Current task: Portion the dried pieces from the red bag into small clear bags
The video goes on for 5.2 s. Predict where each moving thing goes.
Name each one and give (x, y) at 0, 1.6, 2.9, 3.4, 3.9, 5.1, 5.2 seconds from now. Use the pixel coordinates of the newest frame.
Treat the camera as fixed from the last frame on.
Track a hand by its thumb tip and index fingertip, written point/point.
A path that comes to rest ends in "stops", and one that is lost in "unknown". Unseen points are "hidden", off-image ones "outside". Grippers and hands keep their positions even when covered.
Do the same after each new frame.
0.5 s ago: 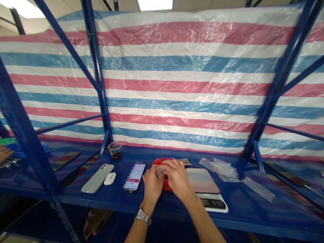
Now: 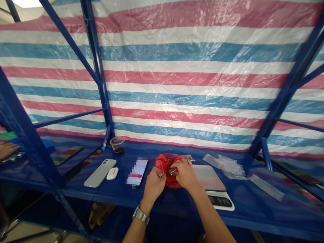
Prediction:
small clear zip bag: (159, 173) hidden (186, 172) (209, 175) (211, 177) (211, 176) (210, 175)
right hand: (179, 174)/(171, 169) (173, 165)/(170, 159) (188, 163)/(187, 154) (210, 163)/(210, 157) (233, 161)/(227, 160) (214, 166)/(213, 163) (213, 166)/(212, 161)

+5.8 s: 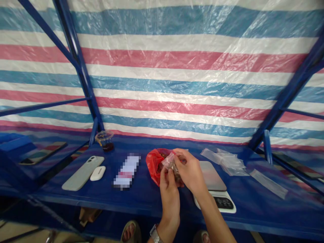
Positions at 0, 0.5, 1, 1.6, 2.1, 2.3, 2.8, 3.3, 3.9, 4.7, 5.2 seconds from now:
small clear zip bag: (172, 167) (162, 171) (163, 170) (165, 170) (172, 166) (176, 166) (206, 176) (205, 175) (205, 175) (181, 172) (150, 172)
left hand: (172, 167)/(171, 163) (162, 170)/(165, 168) (167, 169)/(173, 173) (166, 170)/(175, 178) (172, 175)/(168, 163) (173, 174)/(170, 160) (178, 178)/(177, 166) (178, 178)/(180, 169) (178, 179)/(179, 168) (179, 175)/(174, 166) (155, 173)/(149, 169)
right hand: (176, 156)/(172, 152) (165, 160)/(160, 160) (168, 161)/(162, 162) (168, 162)/(163, 162) (177, 160)/(174, 159) (186, 164)/(182, 165) (219, 164)/(216, 164) (225, 163)/(218, 164) (223, 163)/(218, 165) (189, 163)/(186, 166) (167, 165)/(164, 161)

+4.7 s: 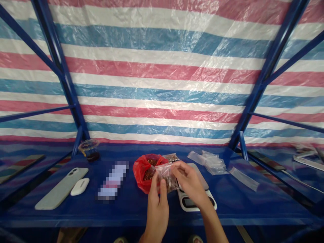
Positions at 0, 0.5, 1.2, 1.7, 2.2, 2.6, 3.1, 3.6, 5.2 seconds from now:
small clear zip bag: (167, 176) (138, 179) (135, 175) (132, 175) (139, 174) (146, 177) (148, 179) (142, 170) (133, 177)
small clear scoop cup: hidden (152, 173) (151, 174) (153, 172) (156, 170) (152, 174) (151, 174) (154, 176) (162, 173)
red plastic bag of dried pieces: (149, 173) (149, 173) (149, 173) (149, 173) (149, 173) (149, 173) (149, 173) (149, 173) (152, 182)
left hand: (164, 180)/(161, 171) (142, 180)/(136, 177) (143, 180)/(140, 171) (143, 178)/(138, 171) (144, 176)/(141, 172) (141, 184)/(147, 172) (150, 179)/(151, 173) (144, 173)/(141, 171) (135, 180)/(135, 180)
right hand: (171, 166)/(170, 170) (155, 171)/(152, 167) (158, 178)/(147, 174) (159, 178)/(148, 173) (162, 173)/(156, 165) (159, 174)/(149, 169) (161, 175)/(149, 169) (160, 181)/(151, 174) (168, 179)/(160, 172)

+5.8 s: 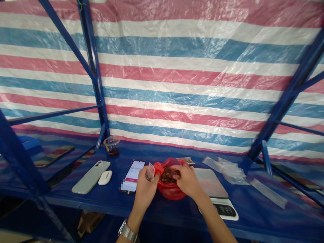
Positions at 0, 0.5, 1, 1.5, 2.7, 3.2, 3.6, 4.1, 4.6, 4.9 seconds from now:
small clear zip bag: (150, 172) (151, 173) (154, 174) (163, 179) (158, 177) (151, 173) (151, 175) (171, 175) (187, 181) (186, 180)
small clear scoop cup: (175, 173) (169, 174) (172, 167) (168, 175) (164, 173) (176, 175) (175, 175) hidden hidden hidden
left hand: (156, 172)/(155, 172) (159, 176)/(159, 175) (158, 172)/(156, 167) (161, 180)/(165, 174) (159, 175)/(161, 173) (155, 170)/(155, 174) (155, 169)/(153, 169) (172, 178)/(170, 165) (180, 172)/(178, 169) (181, 172)/(179, 171)
right hand: (178, 176)/(169, 170) (173, 176)/(165, 171) (179, 172)/(173, 164) (173, 179)/(164, 173) (170, 177)/(161, 169) (182, 179)/(173, 170) (172, 176)/(165, 172) (182, 174)/(178, 178) (190, 170)/(189, 162) (189, 170)/(190, 161)

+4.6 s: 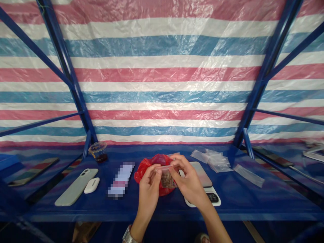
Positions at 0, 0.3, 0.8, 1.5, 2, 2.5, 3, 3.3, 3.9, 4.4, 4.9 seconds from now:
small clear zip bag: (167, 177) (167, 177) (166, 176) (166, 177) (165, 177) (166, 177) (192, 174) stops
left hand: (161, 169)/(161, 167) (163, 170)/(163, 168) (162, 169)/(165, 168) (163, 170)/(164, 169) (162, 170)/(163, 169) (163, 171)/(165, 171) (157, 171)/(161, 168) (158, 172)/(163, 172) (161, 174)/(165, 176) (171, 178)/(175, 181) (172, 183)/(177, 184)
right hand: (170, 166)/(170, 159) (169, 167)/(172, 158) (168, 165)/(169, 157) (167, 167)/(168, 159) (166, 169)/(167, 159) (167, 169)/(168, 158) (202, 162)/(202, 158) (215, 160)/(211, 158) (212, 159)/(209, 157) (213, 158)/(209, 155) (212, 159)/(206, 157)

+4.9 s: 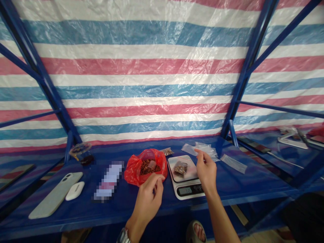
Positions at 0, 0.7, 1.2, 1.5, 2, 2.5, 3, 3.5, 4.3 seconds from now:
small clear zip bag: (180, 168) (181, 168) (159, 171) (155, 172) (155, 181) (157, 181) (160, 185) (153, 169) (147, 169)
left hand: (161, 180)/(166, 180) (161, 180)/(166, 181) (157, 169)/(159, 181) (158, 171)/(158, 181) (157, 174)/(153, 185) (160, 175)/(154, 185) (165, 177)/(155, 188) (145, 166)/(144, 173) (151, 170)/(153, 174)
right hand: (200, 152)/(195, 150) (189, 159)/(190, 160) (158, 178)/(160, 183) (156, 174)/(157, 180) (154, 179)/(157, 185) (154, 182)/(158, 186) (163, 179)/(166, 185) (154, 177)/(155, 166) (149, 169)/(150, 165)

